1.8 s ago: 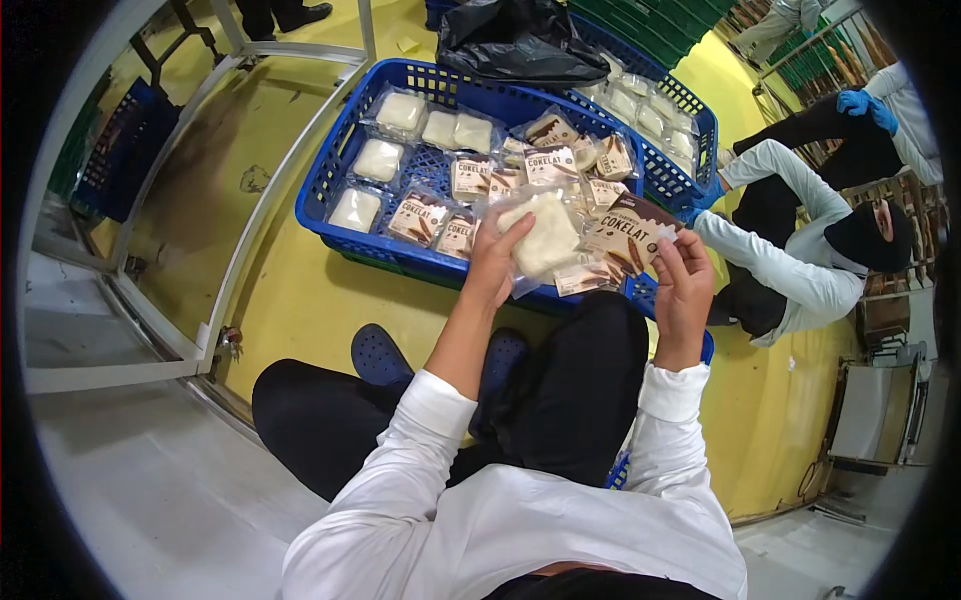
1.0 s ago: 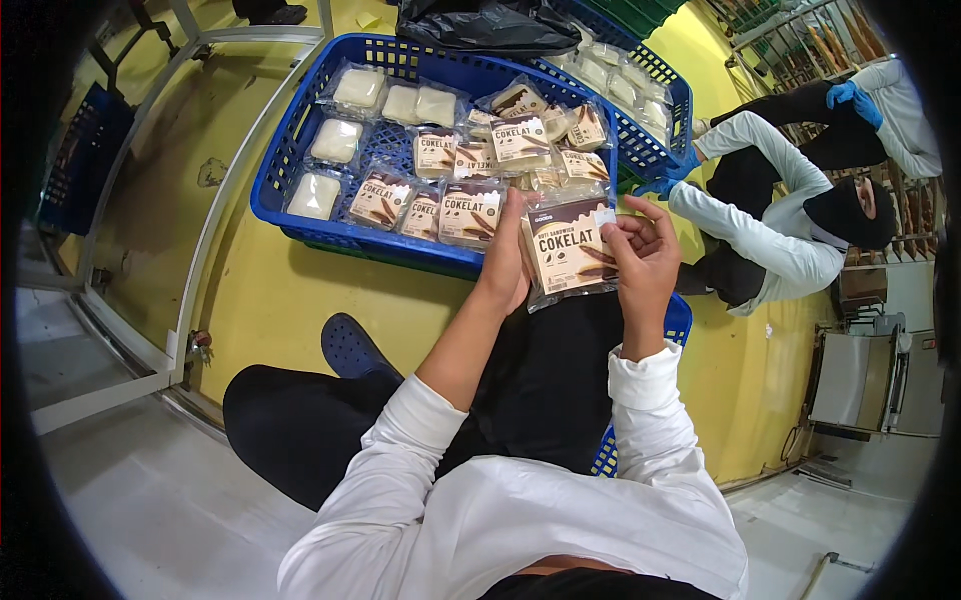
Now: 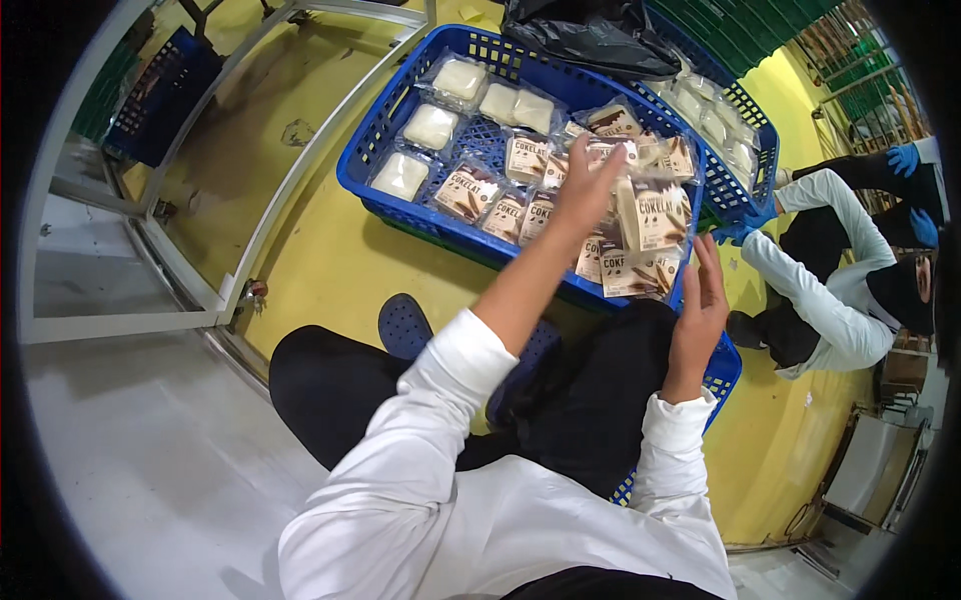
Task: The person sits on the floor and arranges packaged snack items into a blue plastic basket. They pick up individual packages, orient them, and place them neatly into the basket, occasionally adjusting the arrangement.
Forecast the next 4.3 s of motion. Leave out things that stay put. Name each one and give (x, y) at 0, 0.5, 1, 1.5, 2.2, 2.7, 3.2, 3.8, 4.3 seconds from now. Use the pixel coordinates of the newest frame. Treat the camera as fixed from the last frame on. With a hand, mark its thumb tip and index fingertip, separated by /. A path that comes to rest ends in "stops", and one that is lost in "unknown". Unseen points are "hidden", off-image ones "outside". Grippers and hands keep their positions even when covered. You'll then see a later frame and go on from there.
wrapped white sandwich: (655, 217) (605, 222) stops
brown Cokelat label: (659, 214) (605, 220) stops
wrapped white sandwich: (401, 175) (412, 180) (406, 186) (491, 134) (540, 217) stops
brown Cokelat label: (634, 273) (634, 273) (634, 273) (623, 272) (615, 186) (615, 191) (625, 199) (615, 193) (627, 202)
left hand: (621, 152)/(586, 139) (412, 166)/(392, 138) (413, 170)/(380, 145) (490, 115)/(453, 89) (620, 224)/(609, 200) (627, 228)/(614, 207) (629, 234)/(612, 210) (626, 226)/(605, 203) (634, 239)/(611, 210)
right hand: (691, 269)/(696, 241) (681, 281)/(691, 277) (723, 295)/(735, 292) (633, 278)/(648, 264) (634, 232)/(634, 229) (637, 237)/(633, 231) (638, 238)/(637, 236) stops

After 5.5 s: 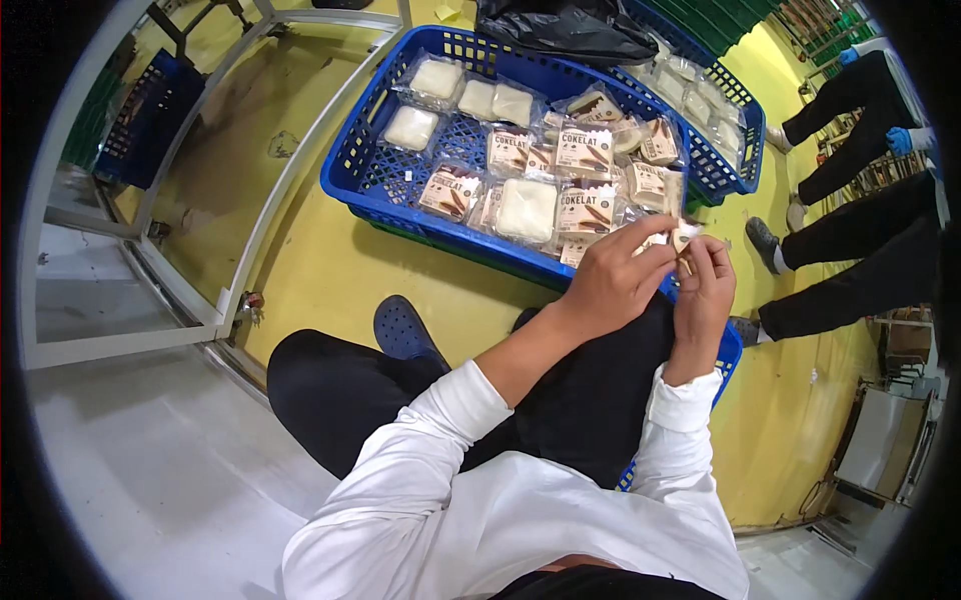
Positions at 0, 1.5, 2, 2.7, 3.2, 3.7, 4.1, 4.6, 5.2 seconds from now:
wrapped white sandwich: (526, 210) (526, 210) (526, 210) (530, 215) (522, 202) (533, 195) (533, 190) (554, 188) (612, 153)
brown Cokelat label: (670, 238) (612, 200) (631, 201) (670, 198) (621, 182) (653, 162) (655, 165) (683, 161) (686, 166)
left hand: (664, 268)/(669, 248) (613, 207)/(590, 167) (627, 230)/(609, 176) (534, 207)/(491, 180) (534, 196)/(501, 174) (533, 197)/(509, 166) (544, 206)/(515, 163) (571, 227)/(542, 166) (608, 196)/(585, 127)
right hand: (700, 243)/(695, 238) (641, 217)/(642, 222) (651, 223)/(651, 224) (683, 219)/(689, 210) (642, 212)/(659, 192) (656, 213)/(668, 200) (668, 213)/(679, 197) (683, 213)/(695, 188) (683, 211)/(696, 198)

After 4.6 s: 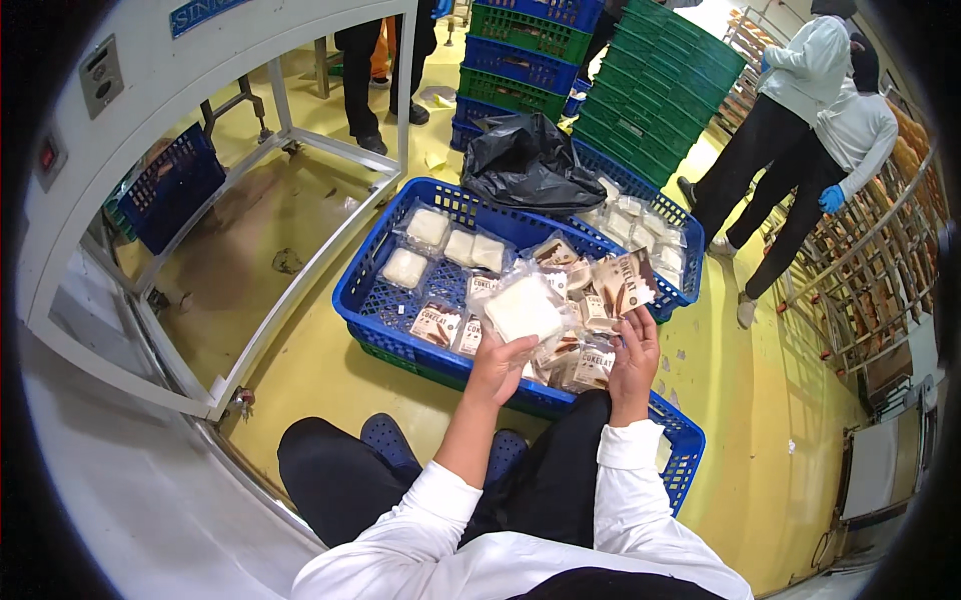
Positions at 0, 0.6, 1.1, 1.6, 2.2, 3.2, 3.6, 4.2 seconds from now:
wrapped white sandwich: (524, 310) (557, 282) (540, 295) (565, 343) (555, 334) (555, 343) (558, 341) (543, 342)
brown Cokelat label: (623, 283) (634, 288) (643, 308) (601, 258) (622, 285) (556, 339) (558, 338) (542, 340)
left hand: (538, 343)/(515, 298) (563, 316)/(546, 267) (535, 307)/(517, 274) (570, 356)/(558, 316) (530, 316)/(533, 304) (511, 306)/(547, 307) (518, 308)/(539, 303) (516, 307)/(512, 300)
right hand: (625, 323)/(635, 303) (627, 323)/(639, 312) (650, 325)/(654, 313) (604, 328)/(631, 288) (633, 317)/(654, 296) (588, 336)/(609, 297) (586, 336)/(606, 301) (549, 322)/(561, 286)

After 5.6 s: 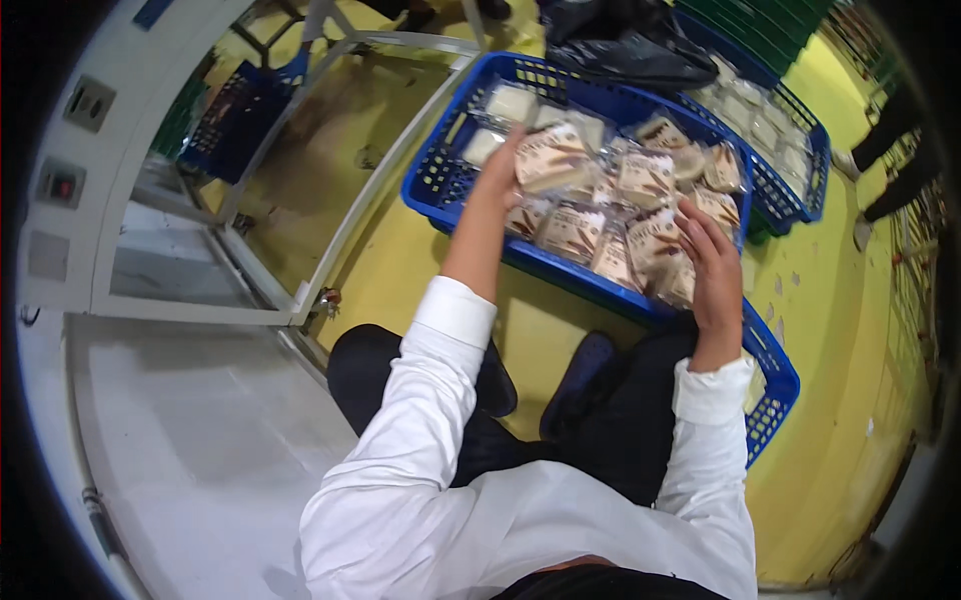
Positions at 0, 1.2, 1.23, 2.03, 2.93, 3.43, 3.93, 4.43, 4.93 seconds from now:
wrapped white sandwich: (554, 160) (601, 230) (601, 230) (601, 230) (601, 230) (601, 230) (606, 231) (594, 225) (588, 214)
brown Cokelat label: (551, 154) (602, 228) (602, 228) (602, 228) (602, 228) (602, 228) (607, 229) (594, 222) (590, 210)
wrapped white sandwich: (482, 147) (482, 147) (482, 147) (473, 159) (468, 185) (481, 180) stops
left hand: (520, 123)/(553, 132) (483, 204)/(471, 218) (485, 203)/(472, 217) (484, 170)/(478, 154) (465, 181)/(440, 164) (554, 230)/(565, 198) (584, 288)/(608, 260) (554, 260)/(557, 239) (563, 247)/(566, 217)
right hand: (694, 223)/(684, 205) (726, 225)/(731, 216) (725, 224)/(731, 216) (778, 263)/(780, 254) (754, 357)/(754, 357) (701, 218)/(706, 211) (690, 212)/(712, 190) (650, 264)/(640, 254) (627, 270)/(622, 270)

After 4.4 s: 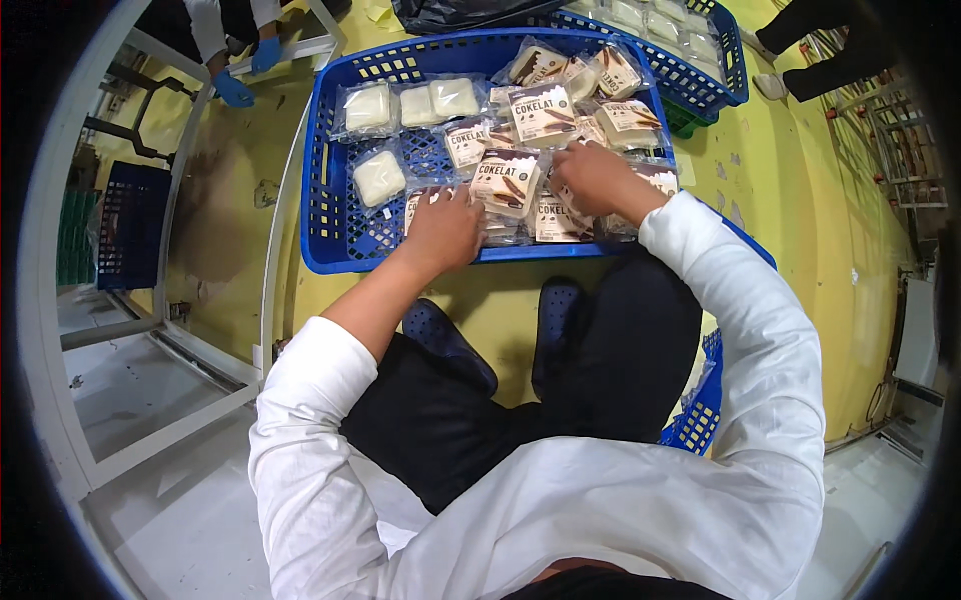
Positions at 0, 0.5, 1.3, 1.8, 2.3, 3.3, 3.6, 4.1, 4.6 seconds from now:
wrapped white sandwich: (578, 186) (579, 164) hidden hidden hidden (586, 179) stops
brown Cokelat label: (578, 186) (579, 163) hidden hidden hidden (586, 178) stops
wrapped white sandwich: (506, 183) (496, 174) (526, 206) stops
brown Cokelat label: (506, 180) (496, 170) (525, 205) stops
brown Cokelat label: (560, 220) (552, 220) (457, 155) (421, 109) (392, 113) (404, 116) (418, 115) (470, 119) (545, 116)
left hand: (478, 234)/(474, 211) (483, 217)/(475, 184) (472, 152)/(455, 151) (446, 133)/(417, 122) (447, 135)/(417, 114) (448, 144)/(396, 114) (439, 141)/(399, 110) (442, 136)/(437, 138) (376, 113)/(373, 115)
right hand: (580, 200)/(566, 193) (559, 216)/(553, 217) (479, 155)/(473, 122) (475, 131)/(480, 131) (477, 132)/(470, 129) (466, 144)/(464, 147) (468, 137)/(466, 141) (464, 133)/(473, 146) (742, 186)/(740, 180)

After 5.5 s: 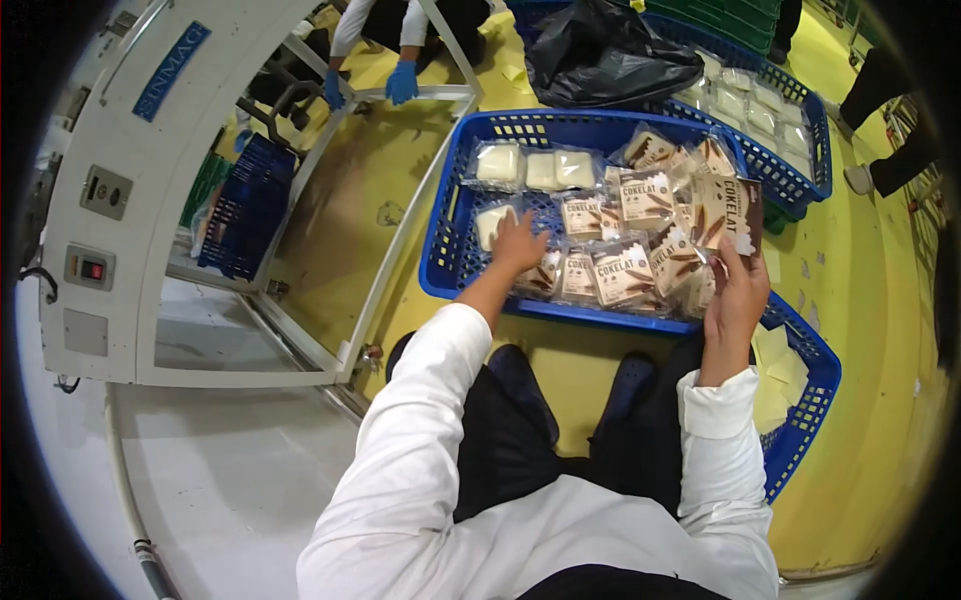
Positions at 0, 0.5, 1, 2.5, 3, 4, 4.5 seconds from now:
wrapped white sandwich: (495, 226) (497, 227) (477, 206) (549, 253) (564, 254) (498, 230) (489, 244)
brown Cokelat label: (728, 214) (714, 221) (673, 205) (613, 200) (569, 248) (499, 225) (489, 242)
left hand: (542, 236)/(524, 213) (501, 233)/(463, 235) (506, 210)/(488, 198) (535, 233)/(536, 213) (491, 218)/(548, 207) (477, 211)/(485, 203) (467, 207)/(442, 199)
right hand: (721, 239)/(730, 226) (713, 243)/(720, 230) (683, 229)/(694, 205) (640, 194)/(648, 152) (595, 230)/(604, 162) (601, 228)/(599, 186) (747, 201)/(745, 180)

